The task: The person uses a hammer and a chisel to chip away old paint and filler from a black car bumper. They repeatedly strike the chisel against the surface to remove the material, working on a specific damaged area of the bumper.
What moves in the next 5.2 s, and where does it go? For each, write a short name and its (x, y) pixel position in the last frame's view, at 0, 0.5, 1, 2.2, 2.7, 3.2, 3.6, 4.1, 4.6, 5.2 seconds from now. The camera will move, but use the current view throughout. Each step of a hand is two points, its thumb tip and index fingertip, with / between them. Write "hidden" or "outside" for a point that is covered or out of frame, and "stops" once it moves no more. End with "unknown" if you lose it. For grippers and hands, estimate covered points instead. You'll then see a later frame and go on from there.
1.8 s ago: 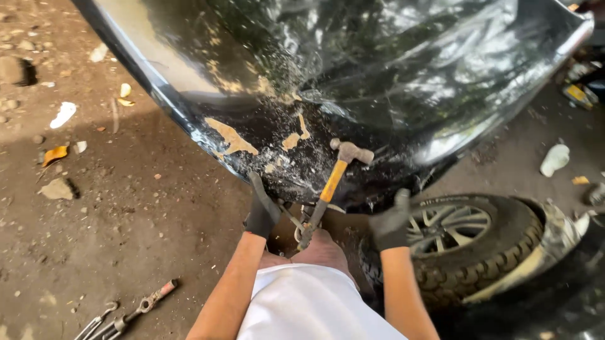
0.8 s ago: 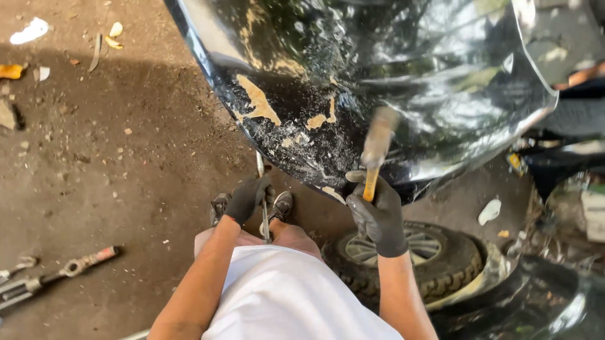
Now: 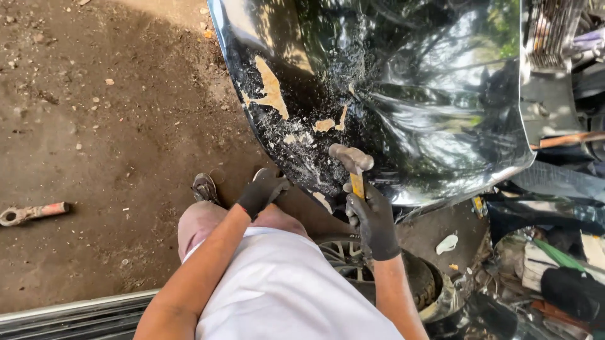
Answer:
ball-peen hammer with yellow handle: (357, 183) (347, 174) (328, 179) (341, 179) (323, 181) (333, 187) (333, 178) (333, 157) (336, 167) (335, 165)
left hand: (286, 187)/(285, 190) (291, 191)/(288, 200) (295, 189)/(295, 182) (293, 187)/(295, 180) (296, 191)/(297, 180) (299, 188)/(297, 175) (299, 190)/(295, 175) (298, 193)/(300, 179) (295, 190)/(298, 180) (296, 182)/(298, 177)
right hand: (352, 195)/(348, 187) (346, 183)/(346, 169) (333, 190)/(334, 171) (343, 191)/(339, 181) (331, 193)/(332, 182) (336, 196)/(338, 186) (340, 183)/(341, 172) (338, 175)/(339, 170) (344, 178)/(342, 169) (346, 174)/(343, 157)

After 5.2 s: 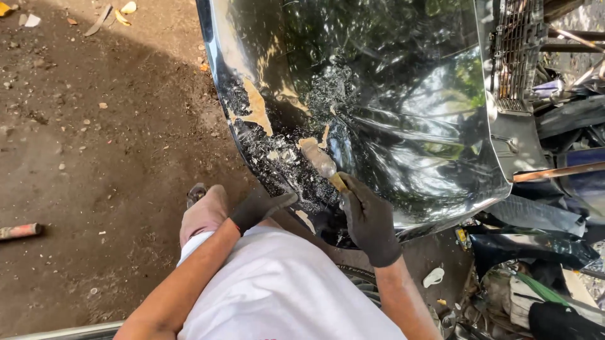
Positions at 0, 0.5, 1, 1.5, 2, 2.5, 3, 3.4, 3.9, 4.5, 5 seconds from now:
ball-peen hammer with yellow handle: (336, 180) (323, 171) (328, 184) (315, 172) (326, 183) (330, 185) (337, 183) (334, 175) (321, 177) (321, 182) (339, 174)
left hand: (294, 198)/(294, 193) (292, 197)/(294, 190) (292, 200)/(293, 196) (293, 204)/(296, 194) (294, 201)/(296, 196) (295, 198)/(298, 193) (293, 196)/(295, 194) (293, 200)/(295, 192) (290, 204)/(301, 202) (297, 207)/(304, 200) (302, 198)/(303, 184)
right hand: (348, 189)/(345, 173) (335, 184)/(334, 172) (335, 191)/(333, 176) (326, 185)/(325, 175) (336, 191)/(334, 179) (339, 194)/(337, 186) (345, 194)/(342, 183) (342, 188)/(339, 179) (334, 187)/(333, 178) (329, 196)/(330, 186) (347, 187)/(342, 176)

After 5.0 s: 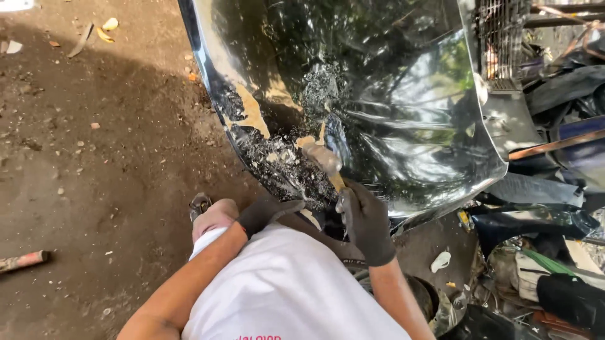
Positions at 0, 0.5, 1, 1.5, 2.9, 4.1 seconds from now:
ball-peen hammer with yellow handle: (336, 179) (327, 182) (327, 191) (320, 185) stops
left hand: (300, 204)/(300, 190) (293, 209)/(302, 201) (291, 203)/(294, 203) (291, 207)/(293, 199) (288, 214)/(287, 210) (275, 192)/(280, 196)
right hand: (344, 191)/(338, 181) (338, 193)/(336, 187) (339, 201)/(333, 194) (334, 195)/(330, 189) (324, 197)/(323, 191) (326, 195)/(323, 190)

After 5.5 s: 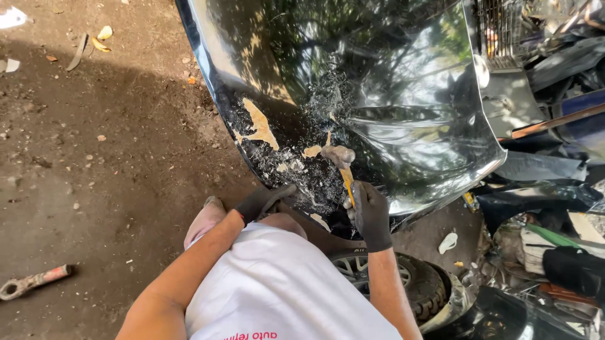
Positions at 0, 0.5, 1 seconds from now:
ball-peen hammer with yellow handle: (346, 178) (346, 221) (255, 231)
left hand: (293, 189)/(292, 198) (265, 209)/(270, 192) (273, 193)/(277, 193)
right hand: (356, 183)/(347, 188) (339, 221)/(341, 214) (249, 230)/(254, 224)

